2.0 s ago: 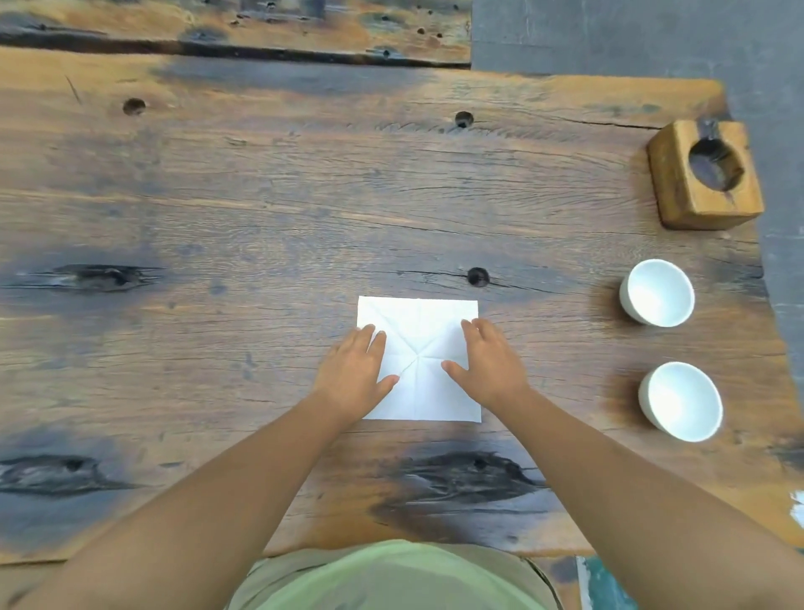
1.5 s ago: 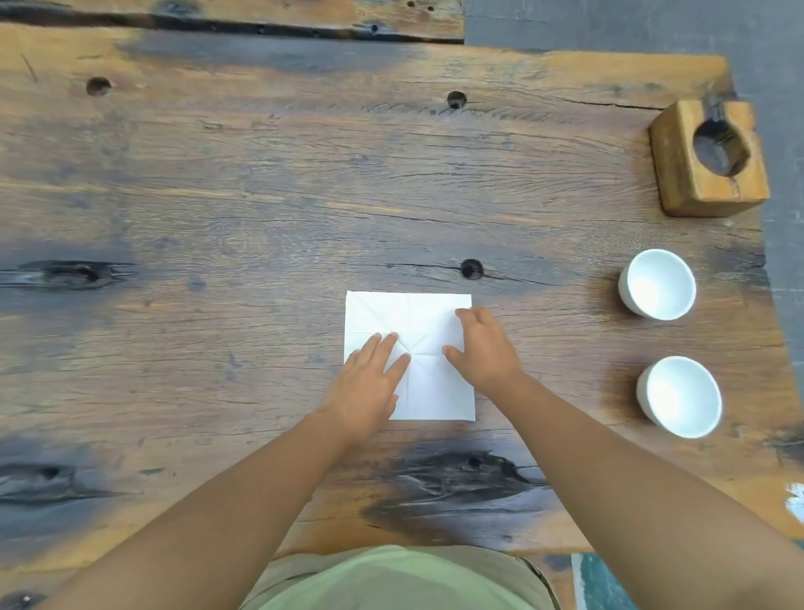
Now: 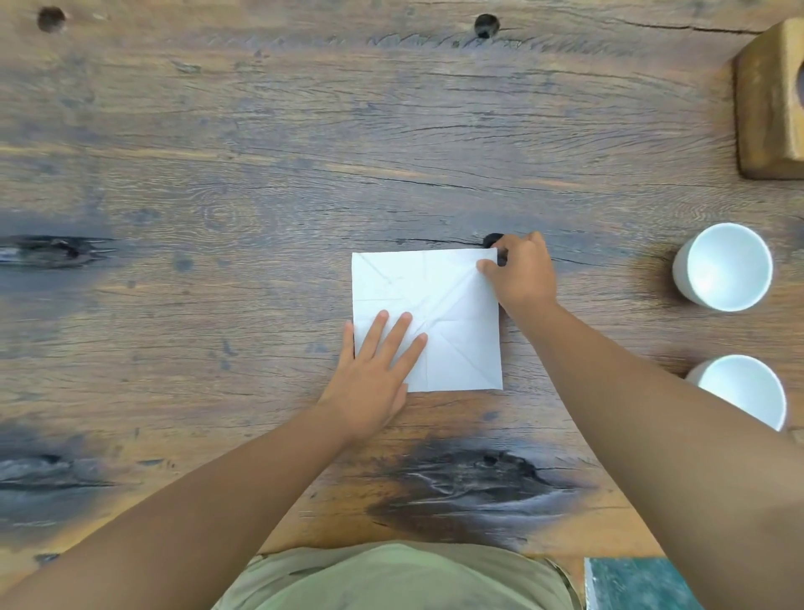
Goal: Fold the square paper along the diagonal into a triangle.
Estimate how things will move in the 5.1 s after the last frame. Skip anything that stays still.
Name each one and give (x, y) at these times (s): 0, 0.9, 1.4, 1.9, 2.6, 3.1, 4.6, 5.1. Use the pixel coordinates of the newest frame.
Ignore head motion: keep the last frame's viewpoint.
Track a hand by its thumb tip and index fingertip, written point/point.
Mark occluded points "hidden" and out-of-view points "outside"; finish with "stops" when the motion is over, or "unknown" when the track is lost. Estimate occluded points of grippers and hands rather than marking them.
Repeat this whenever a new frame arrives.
white folding paper: (426, 319) (429, 314) (398, 332) (383, 328) (385, 326) (389, 323) (394, 330) (395, 327)
left hand: (406, 380)/(419, 330) (422, 364)/(427, 314) (374, 383)/(379, 334) (359, 381)/(367, 335) (338, 373)/(345, 322) (362, 365)/(362, 321) (361, 362)/(362, 324) (370, 373)/(362, 325)
right hand: (482, 261)/(491, 258) (476, 249)/(483, 255) (420, 308)/(428, 315) (396, 341)/(401, 344) (389, 357)/(393, 357) (383, 364)/(387, 360) (373, 391)/(374, 376) (388, 369)/(385, 362)

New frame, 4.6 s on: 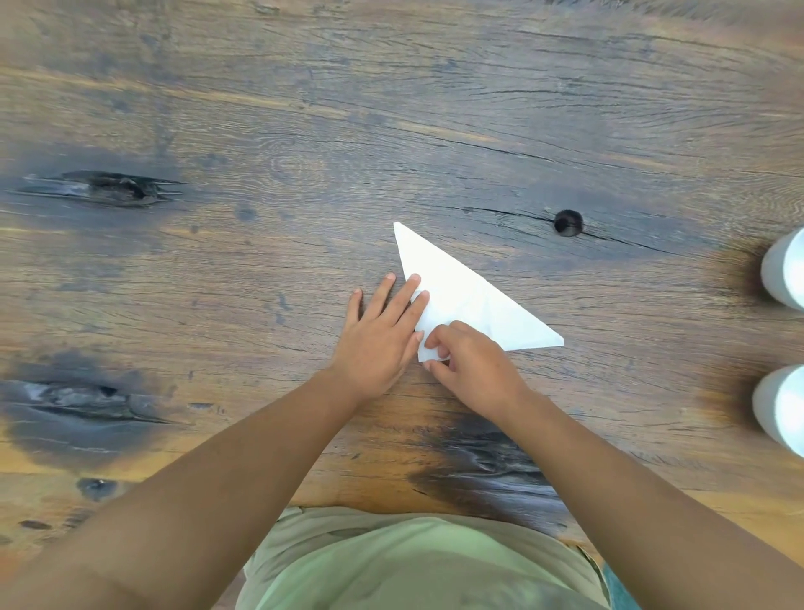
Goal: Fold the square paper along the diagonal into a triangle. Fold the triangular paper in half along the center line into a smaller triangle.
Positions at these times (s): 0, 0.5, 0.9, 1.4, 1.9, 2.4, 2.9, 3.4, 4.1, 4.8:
white folding paper: (455, 299) (455, 297) (458, 297) (461, 303) (467, 307) (463, 312) (466, 308) (469, 309) (472, 307) (485, 308)
left hand: (417, 329)/(420, 292) (423, 341)/(419, 293) (435, 353)/(426, 307) (433, 346)/(427, 302) (456, 328)/(457, 279) (458, 326)/(459, 281) (430, 328)/(426, 281) (393, 327)/(385, 281) (415, 323)/(401, 276) (472, 330)/(472, 283)
right hand: (426, 360)/(427, 345) (444, 340)/(441, 332) (472, 330)/(471, 303) (469, 348)/(489, 295) (470, 338)/(473, 280) (463, 334)/(467, 276) (495, 332)/(504, 275) (531, 330)/(547, 275) (536, 332)/(551, 277) (503, 318)/(515, 265)

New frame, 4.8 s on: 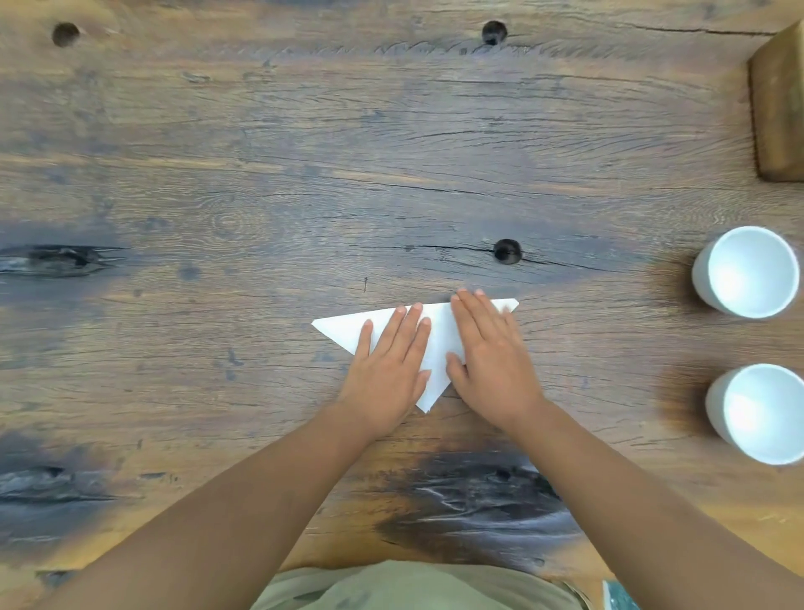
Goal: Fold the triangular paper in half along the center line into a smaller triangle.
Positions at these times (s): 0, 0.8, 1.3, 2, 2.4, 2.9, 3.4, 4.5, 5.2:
white folding paper: (436, 342) (438, 340) (437, 340) (422, 344) (406, 346) (405, 344) (421, 345) (416, 346) (414, 347)
left hand: (425, 366)/(421, 319) (425, 363)/(422, 315) (422, 363)/(422, 316) (412, 365)/(412, 316) (366, 371)/(354, 323) (364, 369)/(346, 320) (411, 367)/(407, 319) (412, 403)/(426, 359) (407, 403)/(417, 358)
right hand: (454, 352)/(459, 297) (474, 352)/(474, 303) (511, 339)/(507, 298) (447, 360)/(425, 311) (446, 359)/(428, 308) (443, 360)/(429, 309) (442, 359)/(427, 313) (410, 318)/(414, 304) (439, 314)/(399, 310)

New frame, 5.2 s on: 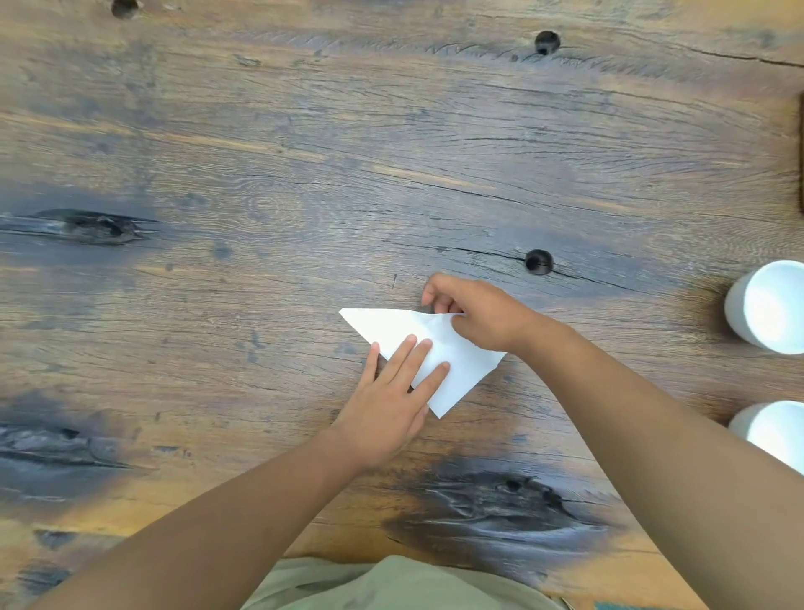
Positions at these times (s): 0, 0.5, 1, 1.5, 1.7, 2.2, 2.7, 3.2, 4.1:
white folding paper: (438, 348) (439, 351) (449, 347) (446, 343) (443, 338) (440, 328) (440, 303) (440, 313) (448, 339)
left hand: (426, 403)/(440, 359) (427, 366)/(418, 319) (448, 336)/(439, 314) (430, 322)/(439, 317) (429, 321)/(438, 316) (395, 300)/(406, 305) (395, 303)/(387, 276) (398, 298)/(398, 301) (408, 329)/(413, 297)
right hand: (466, 318)/(427, 310) (459, 326)/(434, 320) (459, 328)/(443, 318) (454, 318)/(453, 313) (457, 314)/(458, 312) (460, 296)/(462, 298) (463, 293)/(465, 295) (474, 292)/(479, 291) (480, 317)/(480, 320)

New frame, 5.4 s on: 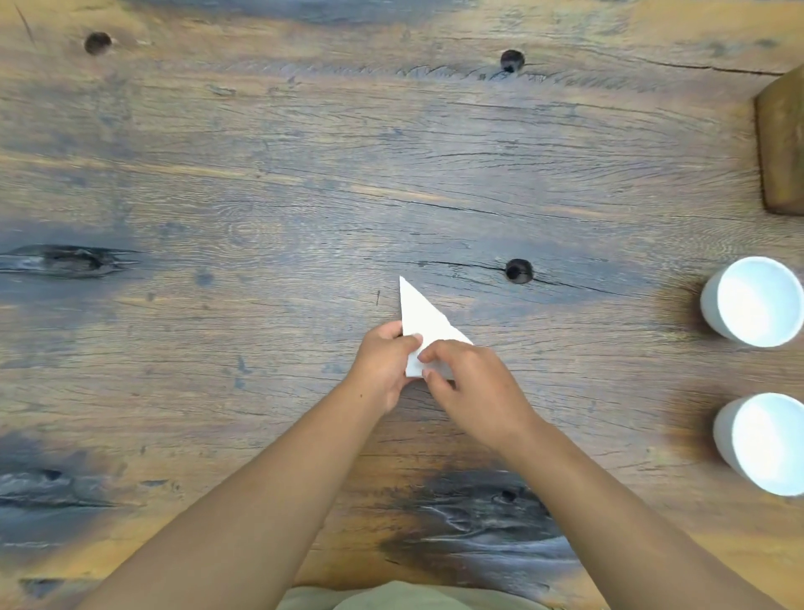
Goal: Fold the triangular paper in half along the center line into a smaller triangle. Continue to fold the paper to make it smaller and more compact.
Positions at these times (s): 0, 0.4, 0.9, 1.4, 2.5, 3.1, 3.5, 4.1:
white folding paper: (427, 327) (432, 335) (434, 341) (425, 341) (433, 343) (440, 342) (423, 354) (439, 341)
left hand: (420, 344)/(430, 336) (416, 345)/(426, 339) (394, 326)/(406, 302) (391, 375)/(413, 335) (397, 369)/(422, 318) (397, 368)/(425, 317) (395, 368)/(421, 315) (394, 375)/(423, 317)
right hand: (430, 367)/(419, 355) (442, 390)/(432, 380) (422, 406)/(416, 376) (442, 376)/(433, 346) (453, 371)/(442, 356) (498, 361)/(481, 333) (436, 370)/(422, 312) (498, 364)/(487, 308)

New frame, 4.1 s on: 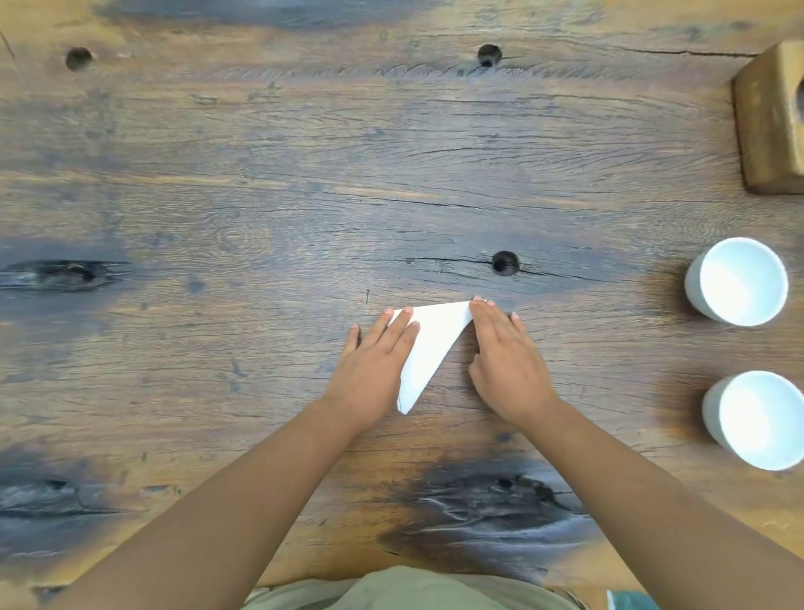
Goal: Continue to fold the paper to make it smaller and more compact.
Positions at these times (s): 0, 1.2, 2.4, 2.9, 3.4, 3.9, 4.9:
white folding paper: (430, 336) (413, 329) (408, 327) (421, 326) (409, 324) (405, 334) (412, 327)
left hand: (387, 371)/(412, 313) (383, 365)/(391, 320) (347, 372)/(359, 318) (395, 355)/(413, 305) (353, 369)/(360, 315) (361, 426)/(366, 374) (398, 383)/(411, 338)
right hand: (488, 355)/(475, 301) (441, 345)/(424, 303) (438, 354)/(430, 301) (437, 357)/(429, 301) (438, 352)/(434, 299) (450, 337)/(464, 309) (447, 325)/(452, 320)

